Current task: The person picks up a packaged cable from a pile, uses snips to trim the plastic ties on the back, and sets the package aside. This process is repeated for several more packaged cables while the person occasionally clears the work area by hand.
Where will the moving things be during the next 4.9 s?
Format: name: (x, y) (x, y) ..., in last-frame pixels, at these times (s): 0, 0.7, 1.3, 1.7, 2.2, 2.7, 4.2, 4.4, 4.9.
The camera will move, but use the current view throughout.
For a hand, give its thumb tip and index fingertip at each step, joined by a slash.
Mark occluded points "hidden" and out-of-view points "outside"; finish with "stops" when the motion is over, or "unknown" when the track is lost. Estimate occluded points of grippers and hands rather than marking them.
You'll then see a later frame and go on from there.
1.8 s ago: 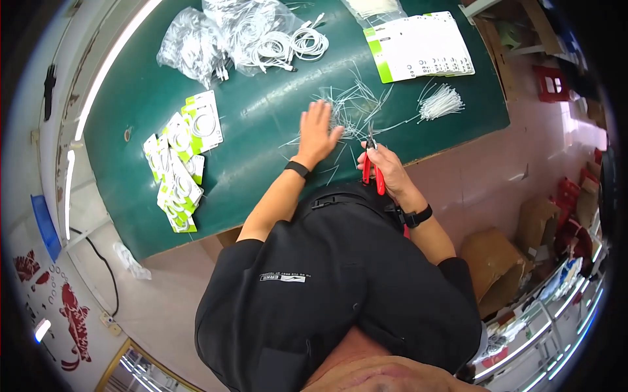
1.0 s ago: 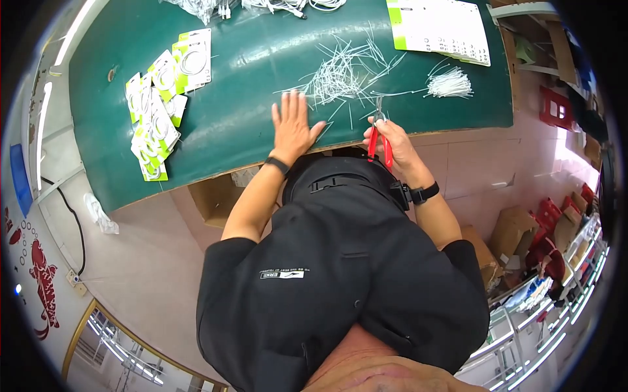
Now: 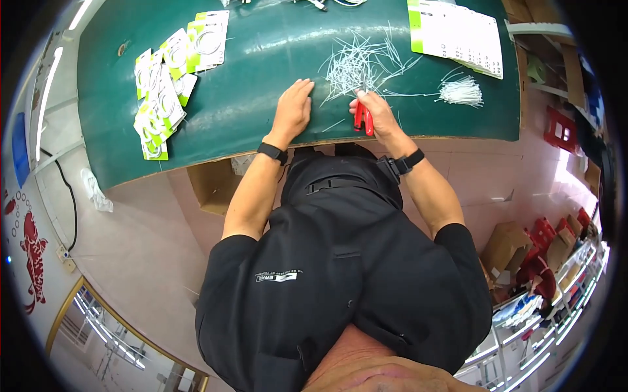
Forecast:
red-handled snips: (363, 111) (339, 105) (320, 97) (274, 118) (279, 124) (280, 121) hidden (292, 117) (287, 108)
cable on green-and-white card: (208, 42) (207, 42) (213, 44) (237, 82) (243, 85) (247, 83) (239, 78) (241, 77) (246, 79)
left hand: (312, 100)/(314, 83) (204, 64)/(190, 61) (199, 53)/(189, 45) (224, 79)/(228, 66) (234, 79)/(234, 64) (242, 77)/(239, 63) (230, 69)/(237, 61) (232, 68)/(240, 60) (240, 67)/(249, 58)
right hand: (354, 97)/(348, 102) (335, 88)/(327, 90) (310, 82)/(306, 85) (259, 114)/(258, 102) (262, 123)/(262, 112) (263, 117)/(268, 112) unknown

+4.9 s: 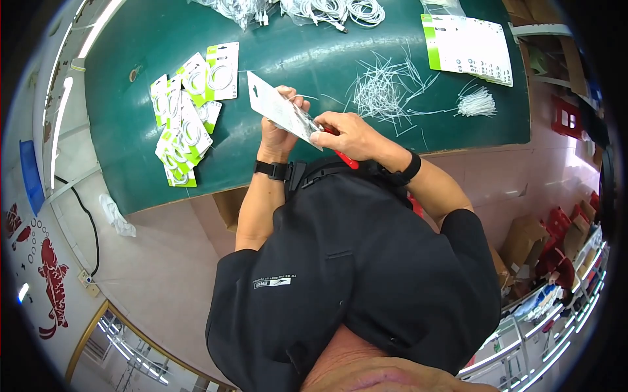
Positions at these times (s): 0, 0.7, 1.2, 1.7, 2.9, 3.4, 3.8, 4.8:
red-handled snips: (329, 140) (327, 138) (339, 129) (336, 136) (341, 132) (340, 133) (337, 136) (336, 127)
cable on green-and-white card: (282, 110) (293, 115) (293, 91) (282, 91) (281, 89) (286, 88) (291, 88) (239, 214)
left hand: (279, 100)/(286, 91) (289, 102)/(298, 90) (289, 104)/(282, 87) (287, 105)/(273, 85) (292, 106)/(276, 86) unknown
right hand: (316, 137)/(319, 129) (312, 133)/(319, 130) (324, 123)/(327, 126) (323, 132)/(320, 128) (329, 119)/(325, 126) (328, 118)/(322, 128) (325, 126)/(323, 135) (333, 108)/(322, 126)

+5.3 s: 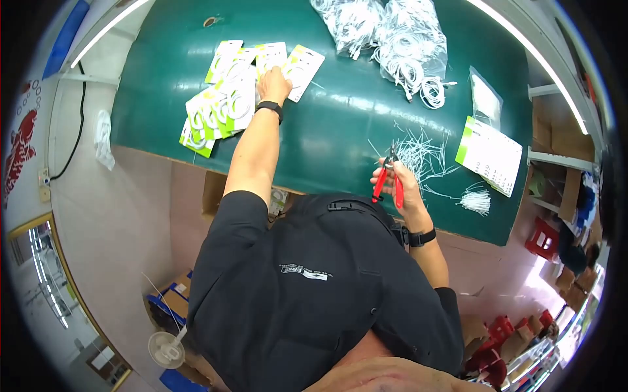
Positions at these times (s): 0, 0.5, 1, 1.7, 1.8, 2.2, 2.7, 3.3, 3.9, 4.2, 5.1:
red-handled snips: (390, 175) (382, 165) (358, 179) (362, 181) (363, 180) (363, 180) (371, 181) (368, 175) (370, 175) (368, 173) (374, 172)
cable on green-and-white card: (300, 72) (295, 82) (313, 130) (326, 140) (327, 140) (328, 140) (329, 141) (335, 154) (332, 151) (336, 156) (339, 146)
left hand: (287, 80)/(279, 71) (278, 89)/(275, 77) (322, 122)/(317, 112) (336, 131)/(332, 116) (336, 131)/(333, 117) (337, 130)/(336, 118) (338, 129)/(337, 120) (346, 139)/(345, 128) (342, 138)/(346, 127) (349, 142)/(356, 128) (347, 147)/(347, 133)
right hand: (398, 161)/(381, 161) (385, 152)/(372, 152) (351, 178)/(355, 164) (353, 184)/(360, 175) (354, 184)/(361, 176) (356, 184)/(360, 172) (363, 178)/(365, 172) (362, 174)/(368, 167) (363, 173)/(369, 168) (360, 174)/(365, 163) (368, 167)/(369, 163)

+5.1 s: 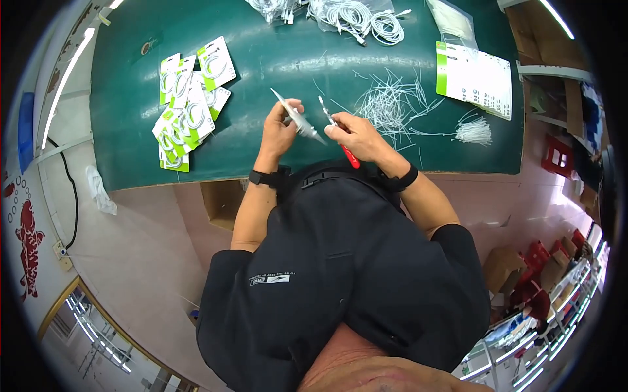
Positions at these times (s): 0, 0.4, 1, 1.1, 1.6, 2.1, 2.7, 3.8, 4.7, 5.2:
red-handled snips: (339, 134) (335, 142) (340, 142) (340, 141) (341, 140) (341, 139) (341, 140) (342, 140) (347, 134) (352, 132)
cable on green-and-white card: (298, 118) (288, 93) (287, 89) (287, 89) (288, 88) (290, 88) (292, 89) (287, 93) (229, 205) hidden
left hand: (303, 117)/(298, 103) (289, 107)/(281, 97) (293, 107)/(282, 93) (294, 107)/(282, 91) (298, 107)/(285, 89) (300, 108)/(287, 93) (301, 109)/(288, 94) (297, 112)/(283, 93) (206, 191)/(196, 197) (196, 115)/(185, 118)
right hand: (328, 132)/(332, 126) (325, 135)/(328, 129) (327, 132)/(324, 132) (327, 132)/(323, 132) (330, 129)/(324, 134) (331, 126)/(325, 134) (333, 128)/(325, 137) (333, 126)/(326, 138) (347, 113)/(333, 130) (357, 112)/(340, 124)

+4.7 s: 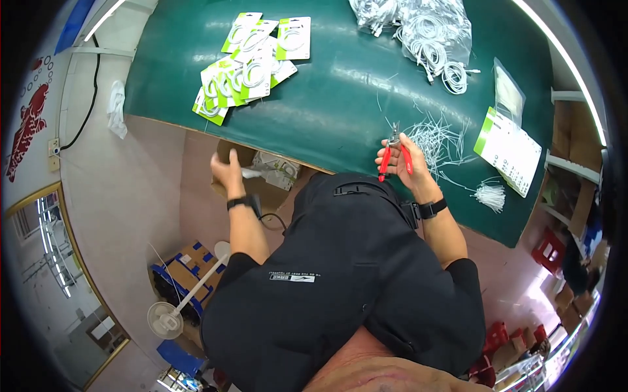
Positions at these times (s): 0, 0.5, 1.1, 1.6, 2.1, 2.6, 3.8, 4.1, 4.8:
red-handled snips: (395, 152) (401, 152) (398, 149) (399, 149) (390, 149) (374, 168) (380, 167) (380, 167) (380, 159)
cable on green-and-white card: (256, 72) (268, 70) (276, 75) (280, 78) (295, 93) (344, 114) (347, 110) (350, 112) (357, 122)
left hand: (232, 151)/(219, 152) (254, 76)/(241, 74) (270, 82)/(257, 81) (273, 87)/(258, 88) (289, 102)/(287, 89) (340, 102)/(347, 98) (346, 98)/(352, 97) (352, 101)/(357, 100) (359, 110)/(367, 110)
right hand: (404, 134)/(384, 143) (413, 136)/(393, 141) (410, 135)/(389, 140) (410, 135)/(390, 140) (391, 136)/(377, 138) (365, 167)/(365, 145) (373, 162)/(373, 159) (373, 161)/(372, 157) (373, 152)/(373, 145)

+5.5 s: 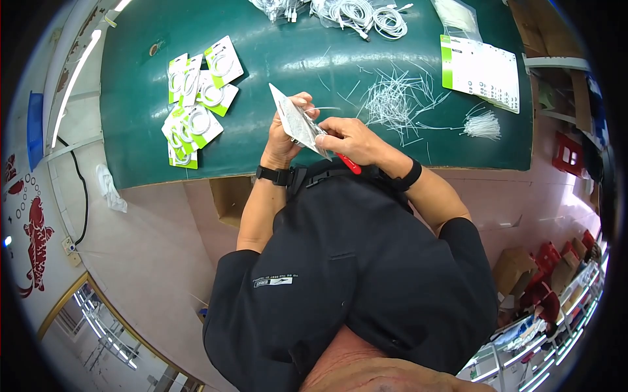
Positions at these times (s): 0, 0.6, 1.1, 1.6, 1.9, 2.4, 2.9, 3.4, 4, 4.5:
red-handled snips: (332, 144) (350, 133) (344, 135) (344, 140) (343, 143) (347, 140) (345, 139) (354, 135) (344, 139) (358, 134)
cable on green-and-white card: (297, 122) (286, 90) (294, 88) (294, 89) (292, 93) (291, 92) (286, 92) (271, 91) (287, 92) (270, 91)
left hand: (293, 111)/(303, 104) (289, 108)/(277, 91) (300, 103)/(288, 86) (300, 105)/(290, 85) (297, 107)/(288, 88) (298, 106)/(289, 88) (294, 107)/(282, 87) (281, 105)/(265, 86) (295, 107)/(281, 87) (277, 105)/(259, 88)
right hand: (320, 140)/(322, 136) (339, 122)/(338, 124) (332, 125)/(332, 132) (332, 126)/(331, 134) (331, 129)/(329, 138) (333, 128)/(330, 139) (335, 125)/(330, 137) (345, 122)/(340, 134) (332, 122)/(327, 134) (349, 116)/(342, 130)

